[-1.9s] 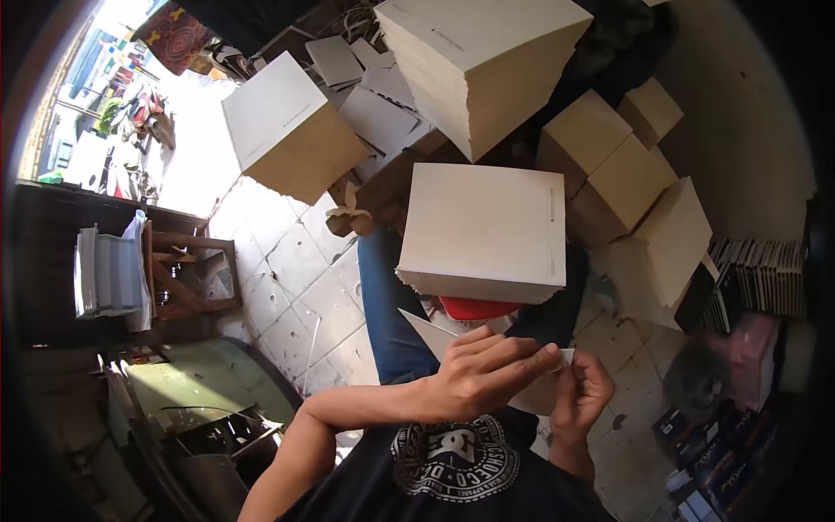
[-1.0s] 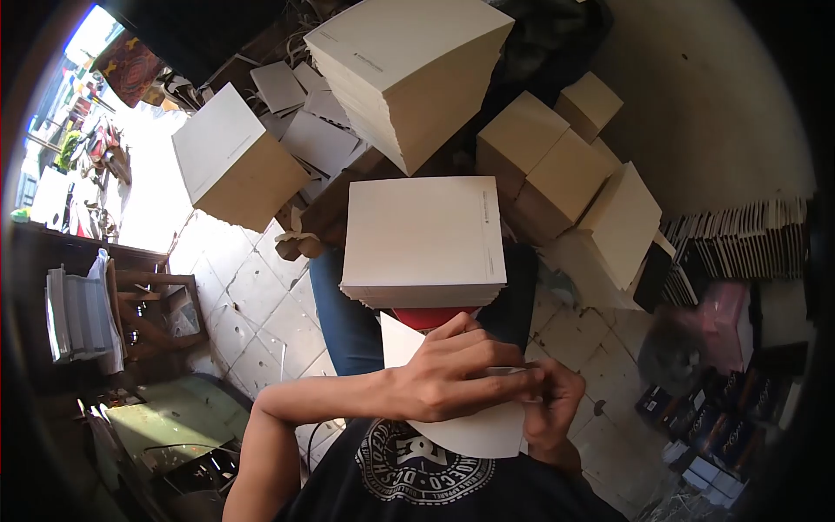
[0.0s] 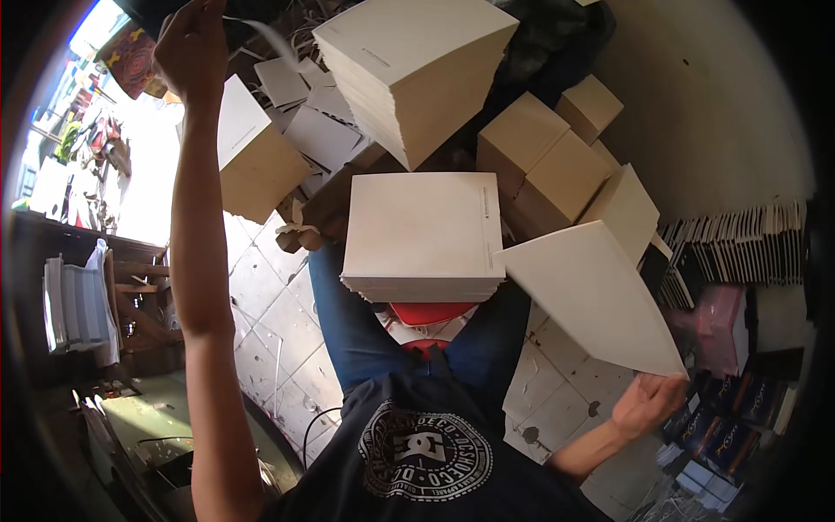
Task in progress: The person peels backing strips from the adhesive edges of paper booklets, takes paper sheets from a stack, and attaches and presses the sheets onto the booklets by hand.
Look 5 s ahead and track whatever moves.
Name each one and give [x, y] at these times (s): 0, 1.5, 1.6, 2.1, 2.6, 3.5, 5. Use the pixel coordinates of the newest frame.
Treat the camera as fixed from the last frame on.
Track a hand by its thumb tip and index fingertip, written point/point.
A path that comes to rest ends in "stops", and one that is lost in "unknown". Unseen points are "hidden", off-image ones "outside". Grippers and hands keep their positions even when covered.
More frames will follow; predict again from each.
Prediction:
cream paper sheet: [598, 298] [420, 226] [421, 226] [420, 226] [425, 226] [424, 227] hidden
white backing strip: [267, 35] [211, 117] stops
paper booklet: [423, 224] [426, 233] [427, 233] [425, 232] [427, 230] [423, 230] [436, 255]
cream paper sheet: hidden hidden hidden hidden [607, 220] [607, 220] [625, 215]
left hand: outside [355, 291]/[349, 284] [354, 291]/[350, 284] [356, 282]/[353, 287] [354, 277]/[350, 295] [353, 279]/[354, 289] [372, 311]/[380, 334]
right hand: [683, 381]/[654, 392] [498, 235]/[501, 226] [498, 237]/[501, 228] [495, 236]/[498, 228] [494, 237]/[508, 250] [439, 285]/[457, 231] [610, 236]/[623, 226]

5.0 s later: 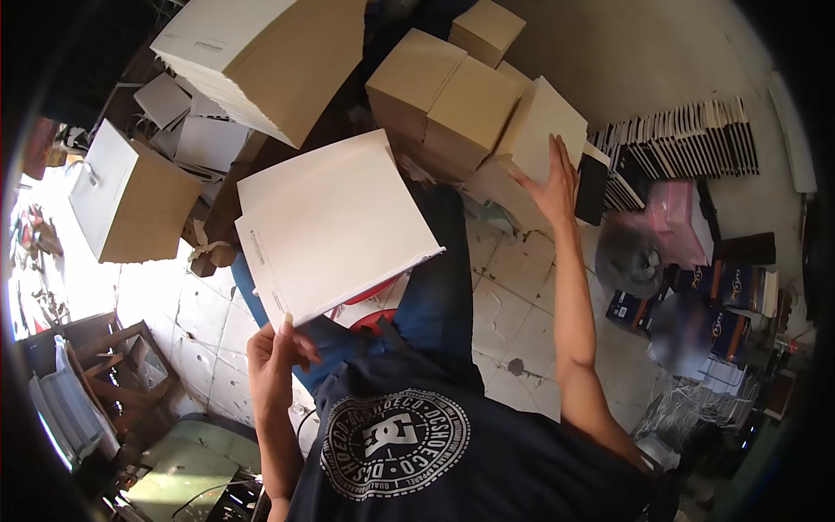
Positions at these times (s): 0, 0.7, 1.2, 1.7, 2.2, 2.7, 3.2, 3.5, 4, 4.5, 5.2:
paper booklet: [337, 235] [316, 238] [316, 238] [316, 238] [316, 238] [316, 238] [337, 237] [341, 236] [341, 235] [335, 237] [328, 236]
cream paper sheet: [547, 130] [441, 330] [254, 389] [263, 385] [632, 186] [290, 220] [341, 236] [348, 234] [349, 233] [339, 236] [318, 239]
left hand: [289, 319]/[309, 337] [407, 358]/[424, 325] [374, 358]/[363, 308] [400, 369]/[394, 340] unknown
right hand: [535, 157]/[547, 143] [567, 304]/[576, 239] [422, 325]/[416, 304] [445, 323]/[435, 325] [678, 301]/[671, 263] [395, 193]/[415, 208] [410, 225]/[432, 227] [412, 222]/[436, 224] [419, 235]/[446, 228] [431, 267]/[448, 249] [427, 265]/[447, 251]

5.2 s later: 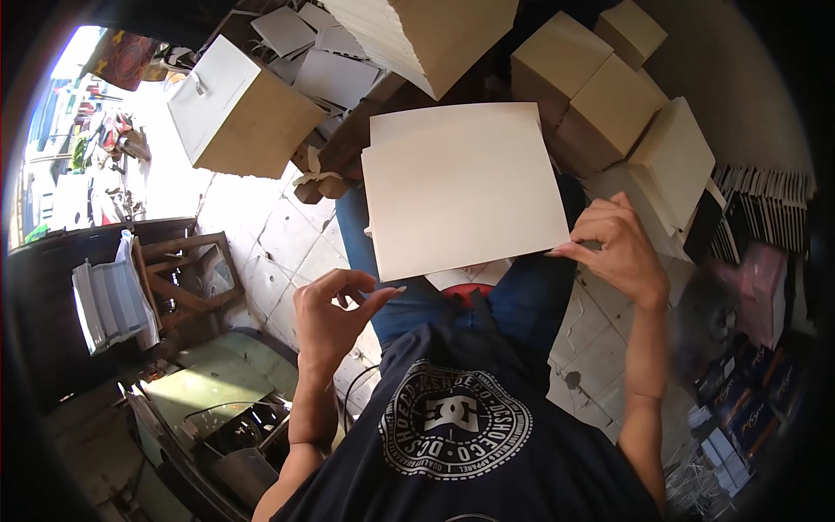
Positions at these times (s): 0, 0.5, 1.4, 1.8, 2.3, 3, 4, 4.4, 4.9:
paper booklet: [462, 196] [457, 188] [445, 183] [445, 192] [488, 210] [593, 65] stops
cream paper sheet: [462, 196] [463, 187] [453, 180] [452, 189] [488, 205] [593, 65] stops
cream paper sheet: hidden hidden hidden hidden [716, 162] [716, 162] [716, 162] [706, 167] [650, 170]
left hand: [389, 289]/[369, 284] [386, 285]/[375, 281] [385, 263]/[400, 306] [370, 267]/[381, 318] [337, 386]/[385, 367] [364, 310]/[360, 301] outside outside [634, 292]/[627, 204]
right hand: [556, 255]/[578, 246] [557, 252]/[574, 245] [481, 294]/[475, 220] [455, 268]/[433, 239] [644, 246]/[649, 203] [617, 109]/[621, 96] [590, 108]/[575, 82] [685, 156]/[723, 143] [621, 269]/[629, 250]

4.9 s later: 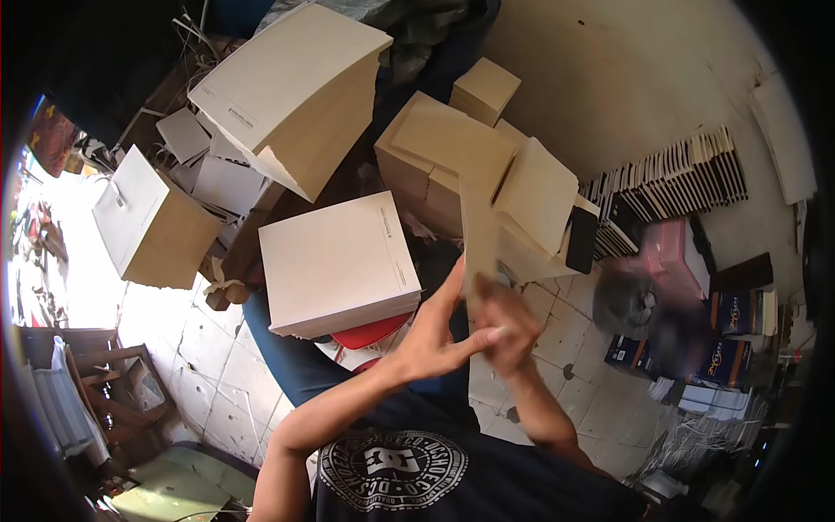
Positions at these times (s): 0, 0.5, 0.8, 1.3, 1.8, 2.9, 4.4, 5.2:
cream paper sheet: [480, 222] [370, 348] [358, 368] [437, 315] [452, 273] [325, 262] [331, 265] [337, 267]
white backing strip: hidden [359, 313] [419, 324] [272, 272] hidden hidden hidden hidden
left hand: [491, 320]/[466, 255] [302, 336]/[236, 297] [407, 345]/[409, 323] [226, 262]/[211, 252] [217, 239]/[214, 245] [303, 348]/[292, 342] [298, 334]/[312, 349] [299, 338]/[311, 352]
right hand: [480, 306]/[481, 289] [443, 326]/[441, 300] [426, 338]/[417, 330] [556, 317]/[543, 331] [532, 275]/[525, 265] [410, 248]/[413, 246] [409, 252]/[424, 256] [381, 342]/[383, 289]

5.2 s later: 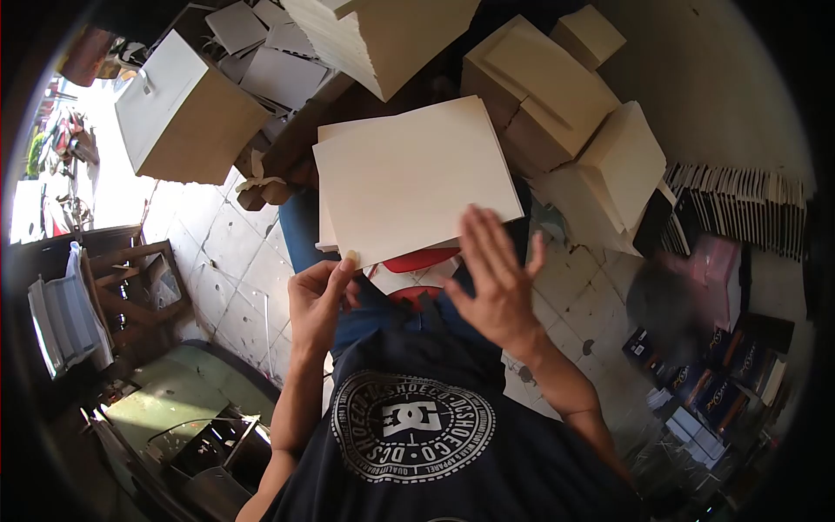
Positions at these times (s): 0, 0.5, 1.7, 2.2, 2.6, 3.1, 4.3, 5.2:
cream paper sheet: [415, 180] [367, 156] hidden hidden hidden hidden hidden hidden
paper booklet: [417, 183] [371, 153] [414, 188] stops
cream paper sheet: [626, 163] [626, 163] [644, 166] [420, 283] [455, 344] [380, 324] [750, 199] [422, 146]
left hand: [346, 259]/[357, 277] [356, 304]/[355, 258] [473, 349]/[477, 275] [368, 242]/[363, 210] [400, 317]/[422, 284] [493, 321]/[498, 303] [173, 24]/[247, 29] [317, 224]/[328, 221]
right hand: [443, 280]/[464, 219] [433, 249]/[450, 189] [666, 210]/[662, 205] [600, 300]/[632, 255] [513, 336]/[506, 315] [514, 305]/[496, 297] [725, 341]/[721, 305] [529, 188]/[533, 188]

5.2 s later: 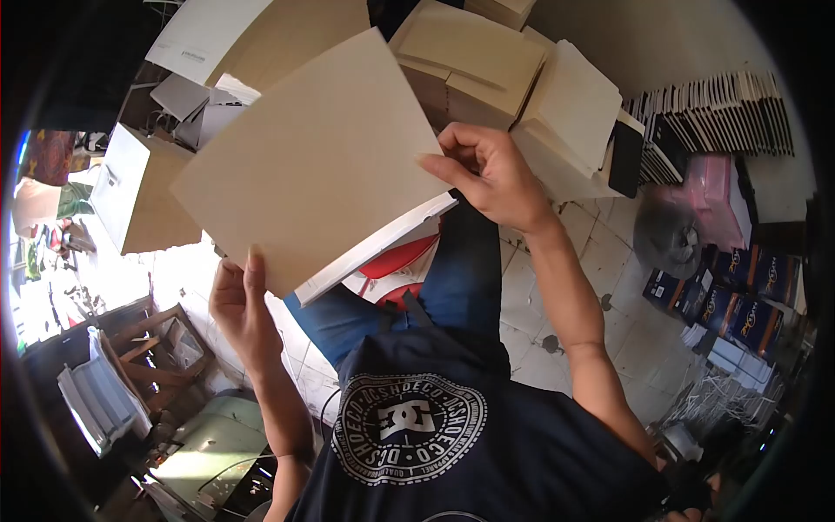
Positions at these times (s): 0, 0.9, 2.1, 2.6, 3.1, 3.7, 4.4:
paper booklet: [378, 245] [345, 205] [349, 204] [348, 204] [334, 207] [335, 206] [379, 206]
cream paper sheet: [313, 163] [341, 201] [349, 201] [348, 201] [333, 207] [334, 206] [378, 206]
left hand: [247, 258]/[260, 252] [263, 242]/[265, 273] [265, 236]/[272, 267] [268, 239]/[274, 267] [266, 257]/[267, 275] [281, 292]/[272, 291] [330, 254]/[318, 249]
right hand: [427, 164]/[435, 162] [417, 210]/[439, 209] [420, 212]/[451, 217] [430, 250]/[456, 233] [427, 251]/[454, 237] [427, 251]/[451, 237] [418, 254]/[442, 226]

